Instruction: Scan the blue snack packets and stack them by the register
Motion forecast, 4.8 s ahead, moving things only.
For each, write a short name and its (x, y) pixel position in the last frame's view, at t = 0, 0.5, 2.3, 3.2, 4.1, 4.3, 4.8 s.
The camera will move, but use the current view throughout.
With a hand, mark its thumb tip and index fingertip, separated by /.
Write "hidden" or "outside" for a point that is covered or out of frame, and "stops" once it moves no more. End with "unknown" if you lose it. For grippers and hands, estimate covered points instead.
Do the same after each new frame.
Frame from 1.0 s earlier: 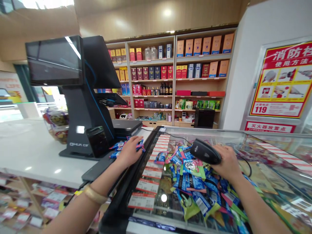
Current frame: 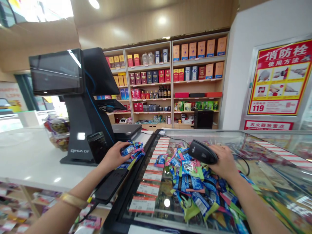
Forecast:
black handheld barcode scanner: (202, 152) (200, 154) (199, 156) (201, 153) (199, 157) stops
blue snack packet with pink ends: (128, 150) (171, 145) (166, 159) stops
blue snack packet with green ends: hidden hidden hidden (165, 145) (170, 147) (167, 145) (160, 181)
left hand: (131, 153)/(131, 145) (173, 147)/(169, 138) unknown
right hand: (208, 158)/(203, 151) (208, 159)/(202, 153) (206, 161)/(201, 154) (207, 159)/(203, 153) (205, 162)/(200, 157) (206, 161)/(201, 155) (206, 161)/(201, 154)

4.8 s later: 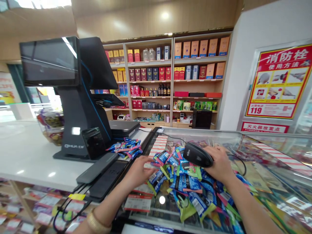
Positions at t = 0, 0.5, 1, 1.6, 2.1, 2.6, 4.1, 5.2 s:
blue snack packet with pink ends: hidden (132, 143) (132, 143) (157, 142) (156, 146) (163, 149) (163, 157) hidden
blue snack packet with pink ends: hidden hidden hidden hidden hidden hidden (137, 145) (169, 142)
left hand: (154, 168)/(155, 162) (130, 147)/(132, 138) (129, 147)/(132, 138) (161, 145)/(155, 140) (155, 146)/(153, 143) (164, 155)/(162, 146) (141, 147)/(138, 141) (165, 156)/(169, 152)
right hand: (204, 160)/(199, 154) (204, 160)/(199, 154) (204, 161)/(199, 155) (203, 160)/(197, 154) (203, 160)/(198, 155) (202, 164)/(197, 160) (205, 162)/(199, 157) (203, 160)/(198, 154)

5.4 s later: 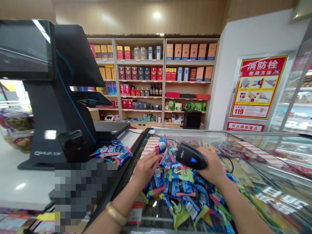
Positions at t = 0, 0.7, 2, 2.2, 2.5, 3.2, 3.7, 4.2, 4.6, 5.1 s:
blue snack packet with pink ends: (161, 145) (157, 158) (157, 160) (157, 160) (157, 160) hidden hidden hidden hidden hidden
blue snack packet with pink ends: (124, 156) (124, 156) (129, 154) (133, 154) (139, 148) (152, 150) (157, 153) (158, 162) stops
left hand: (158, 160)/(162, 157) (156, 160)/(155, 159) (127, 158)/(128, 150) (131, 156)/(130, 150) (136, 146)/(135, 146) (154, 154)/(154, 147) (157, 158)/(159, 148) (149, 153)/(153, 146) (128, 150)/(123, 144) (122, 152)/(122, 151)

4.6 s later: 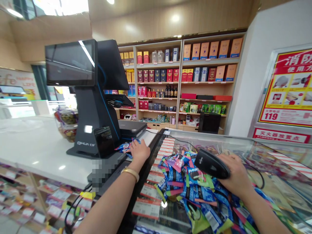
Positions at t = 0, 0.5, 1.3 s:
blue snack packet with pink ends: (143, 148) (144, 149) (161, 141)
left hand: (146, 148)/(142, 142) (140, 149)/(140, 148) (156, 144)/(157, 144)

